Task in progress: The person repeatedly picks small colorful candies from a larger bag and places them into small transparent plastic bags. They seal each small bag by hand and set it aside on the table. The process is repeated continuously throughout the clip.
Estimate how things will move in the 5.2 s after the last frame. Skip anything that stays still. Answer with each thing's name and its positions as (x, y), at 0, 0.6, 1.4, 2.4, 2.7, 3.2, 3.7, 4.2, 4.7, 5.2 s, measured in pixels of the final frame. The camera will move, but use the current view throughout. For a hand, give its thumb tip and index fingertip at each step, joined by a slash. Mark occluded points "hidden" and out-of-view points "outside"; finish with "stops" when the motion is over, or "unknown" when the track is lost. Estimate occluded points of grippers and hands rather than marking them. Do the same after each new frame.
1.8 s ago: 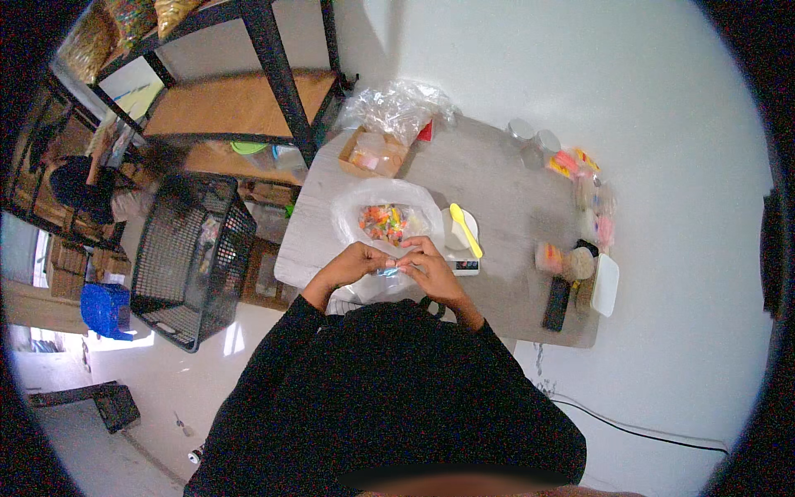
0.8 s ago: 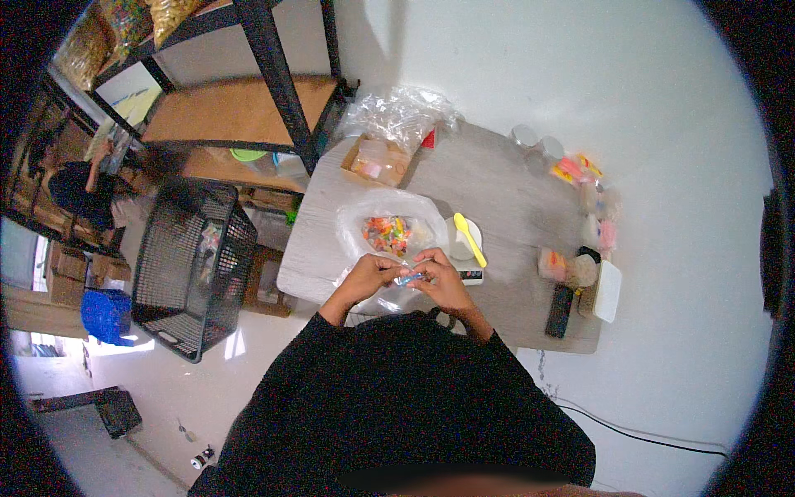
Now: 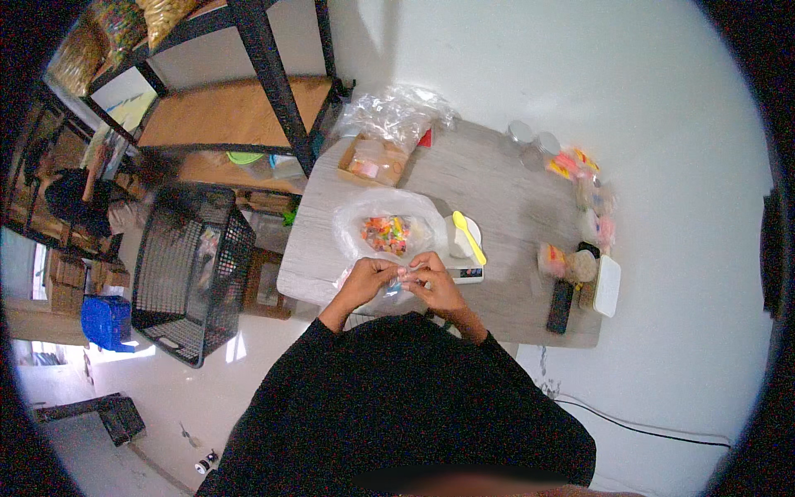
small clear bag with blue candy: (396, 283) (394, 293) (375, 275) (372, 262) (385, 258) (393, 257) (399, 273) (390, 285) (376, 272) (372, 253)
yellow wrapped candy: hidden hidden hidden (396, 246) (407, 247) (404, 250) (401, 262) (387, 284) (372, 272) (370, 254)
left hand: (398, 271)/(399, 275) (395, 275)/(396, 281) (368, 265)/(371, 271) (369, 253)/(370, 255) (382, 250)/(381, 250) (390, 251)/(389, 249) (395, 258)/(395, 260) (393, 270)/(393, 274) (370, 258)/(372, 264) (365, 238)/(368, 242)
right hand: (406, 287)/(403, 276) (405, 289)/(401, 281) (405, 242)/(406, 239) (402, 251)/(400, 240) (415, 253)/(412, 242) (414, 253)/(411, 243) (413, 263)/(414, 255) (402, 284)/(400, 277) (400, 250)/(394, 246) (404, 234)/(404, 232)

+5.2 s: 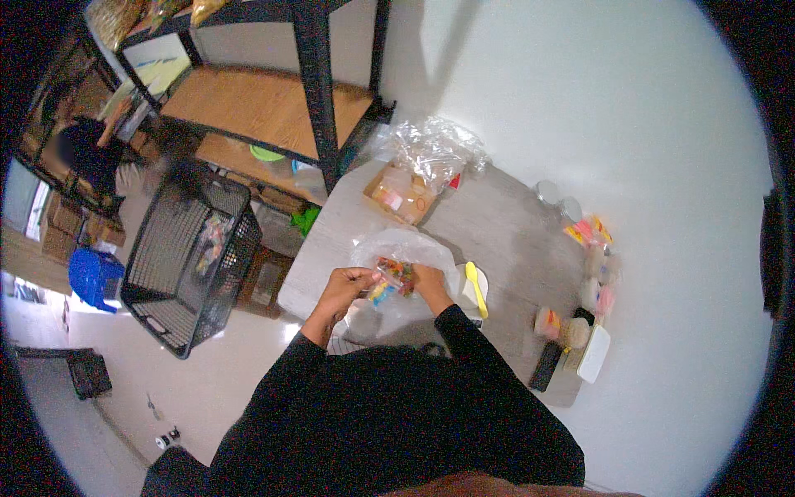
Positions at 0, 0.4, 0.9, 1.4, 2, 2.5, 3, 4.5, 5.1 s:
small clear bag with blue candy: (383, 291) (383, 285) (394, 291) (399, 302) (397, 314) (400, 320) (395, 326) (422, 315) (374, 340)
yellow wrapped candy: (380, 291) (377, 285) (387, 291) (390, 304) (392, 315) (396, 320) (392, 325) hidden hidden
green wrapped candy: hidden hidden (407, 285) (411, 292) (410, 306) hidden hidden hidden hidden
left hand: (378, 275)/(380, 278) (380, 273)/(380, 273) (390, 281)/(390, 278) (397, 292)/(396, 287) (399, 301)/(399, 298) (403, 307)/(402, 305) (398, 311)/(399, 311) (392, 300)/(392, 291) (371, 339)/(374, 330)
right hand: (412, 269)/(413, 266) (402, 274)/(402, 272) (421, 294)/(419, 285) (424, 298)/(423, 289) (424, 309)/(422, 300) (417, 311)/(417, 303) (406, 319)/(409, 315) (431, 315)/(432, 312) (378, 338)/(382, 333)

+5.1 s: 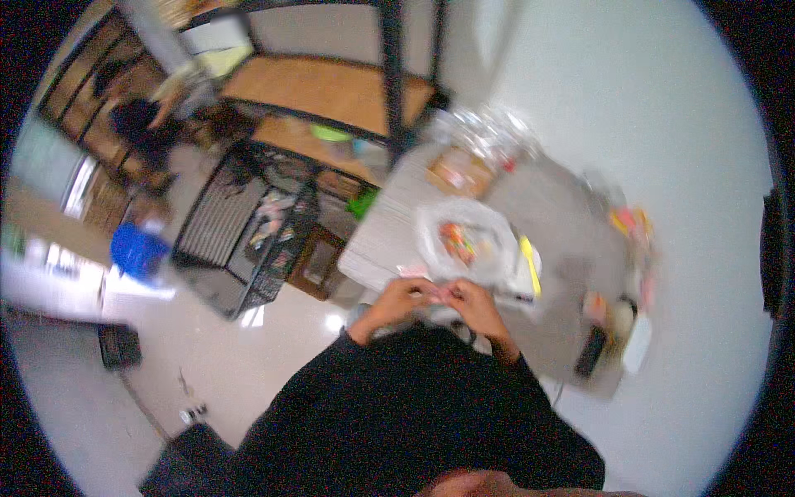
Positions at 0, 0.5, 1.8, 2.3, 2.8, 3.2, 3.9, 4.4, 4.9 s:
small clear bag with blue candy: (437, 302) (376, 299) hidden hidden hidden hidden hidden hidden hidden
small clear zip bag: hidden hidden hidden hidden hidden hidden hidden (399, 245) (441, 241)
left hand: (435, 300)/(437, 292) (372, 291)/(373, 293) (380, 269)/(385, 257) (435, 227)/(405, 207) (438, 233)/(436, 217) (438, 243)/(420, 230) (414, 275)/(414, 264) (394, 253)/(394, 250) (433, 239)/(436, 239)
right hand: (441, 300)/(444, 296) (384, 296)/(388, 285) (405, 315)/(408, 301) (477, 274)/(482, 278) (483, 266)/(494, 251) (481, 274)/(496, 267) (450, 302)/(457, 295) (477, 249)/(507, 221) (486, 233)/(525, 210)

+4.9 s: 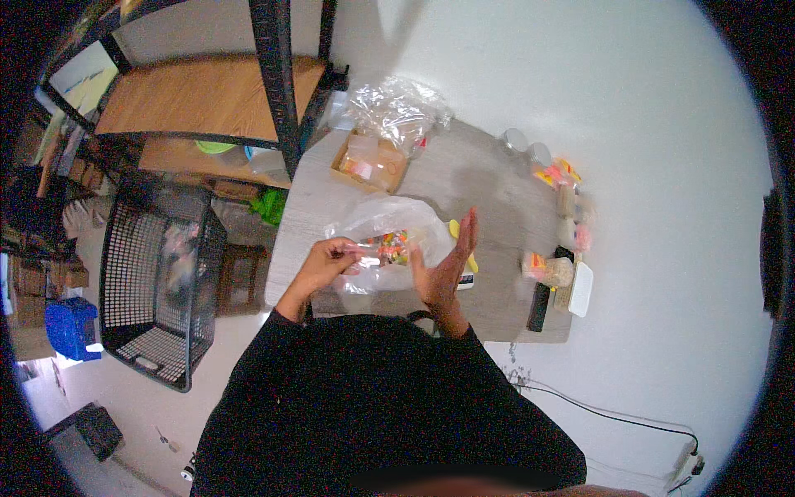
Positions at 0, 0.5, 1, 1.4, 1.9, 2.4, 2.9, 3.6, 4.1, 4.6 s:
small clear zip bag: (366, 253) (366, 216) (383, 241) (391, 252) (394, 263) (388, 262) (390, 254) (384, 265) (386, 265) (366, 244)
left hand: (358, 255)/(360, 253) (366, 216)/(366, 216) (381, 248)/(386, 246) (386, 258)/(384, 248) (395, 266)/(388, 262) (384, 262)/(382, 257) (385, 262)/(383, 260) (384, 278)/(385, 260) (388, 282)/(387, 247) (381, 258)/(368, 242)
right hand: (417, 244)/(462, 221) (405, 251)/(408, 229) (395, 241)/(396, 234) (404, 261)/(405, 255) (398, 266)/(403, 261) (395, 264)/(400, 261) (400, 263)/(401, 258) (392, 279)/(389, 268) (390, 269)/(390, 258) (410, 248)/(410, 235)

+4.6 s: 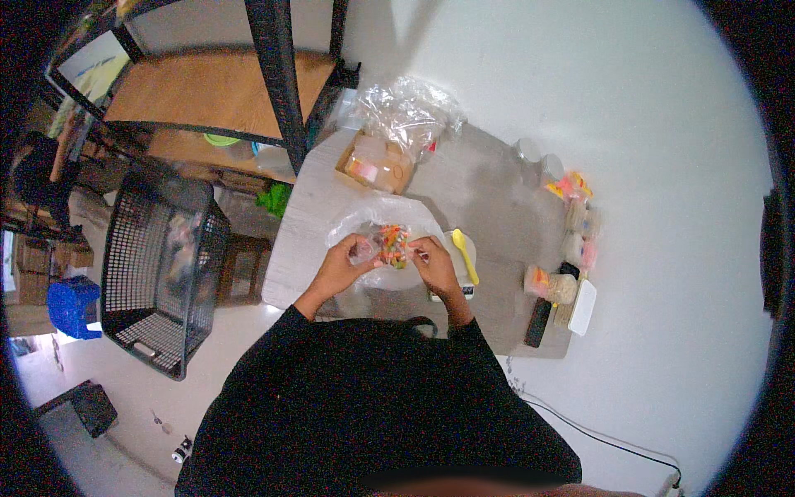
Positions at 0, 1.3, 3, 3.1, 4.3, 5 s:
small clear zip bag: (365, 250) (372, 252) (398, 284) (397, 280) (393, 285) (385, 293)
red wrapped candy: hidden (390, 250) (396, 289) (395, 285) (386, 289) (378, 297)
left hand: (379, 266)/(368, 248) (378, 268)/(370, 242) (398, 279)/(399, 282) (397, 278)/(398, 280) (393, 276)/(394, 277) (388, 283)/(391, 283)
right hand: (411, 255)/(412, 242) (399, 254)/(396, 244) (405, 294)/(406, 288) (404, 293)/(405, 288) (396, 298)/(391, 288) (393, 306)/(388, 296)

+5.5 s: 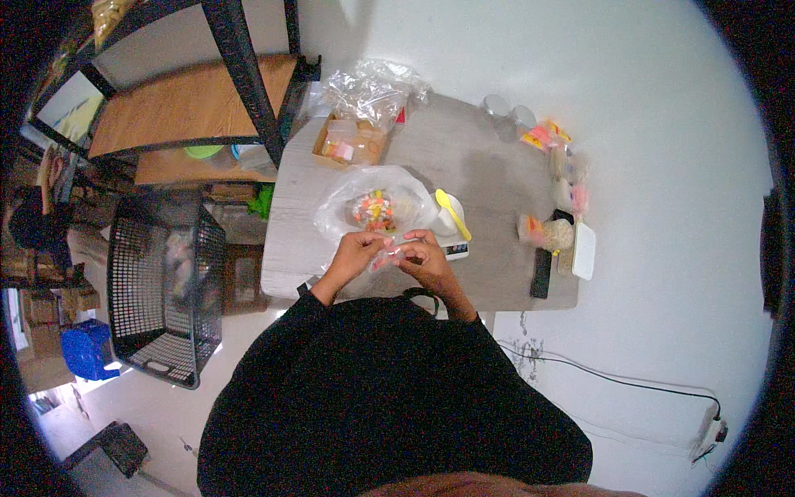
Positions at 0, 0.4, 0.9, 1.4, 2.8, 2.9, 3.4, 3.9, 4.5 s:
small clear zip bag: (388, 255) (396, 257) (372, 243) (379, 255) (377, 241) (378, 241) (379, 255) (384, 264) (383, 261)
left hand: (385, 241)/(387, 244) (399, 267)/(392, 238) (381, 256)/(369, 231) (380, 271)/(369, 250) (387, 258)/(376, 228) (389, 257)/(379, 229) (374, 249)/(377, 249) (381, 256)/(383, 257) (377, 249)/(378, 249)
right hand: (396, 264)/(396, 253) (404, 264)/(409, 258) (390, 226)/(388, 222) (389, 220)/(390, 216) (388, 246)/(389, 238) (390, 247)/(391, 239) (388, 256)/(384, 251) (391, 275)/(390, 265) (390, 268)/(390, 256)

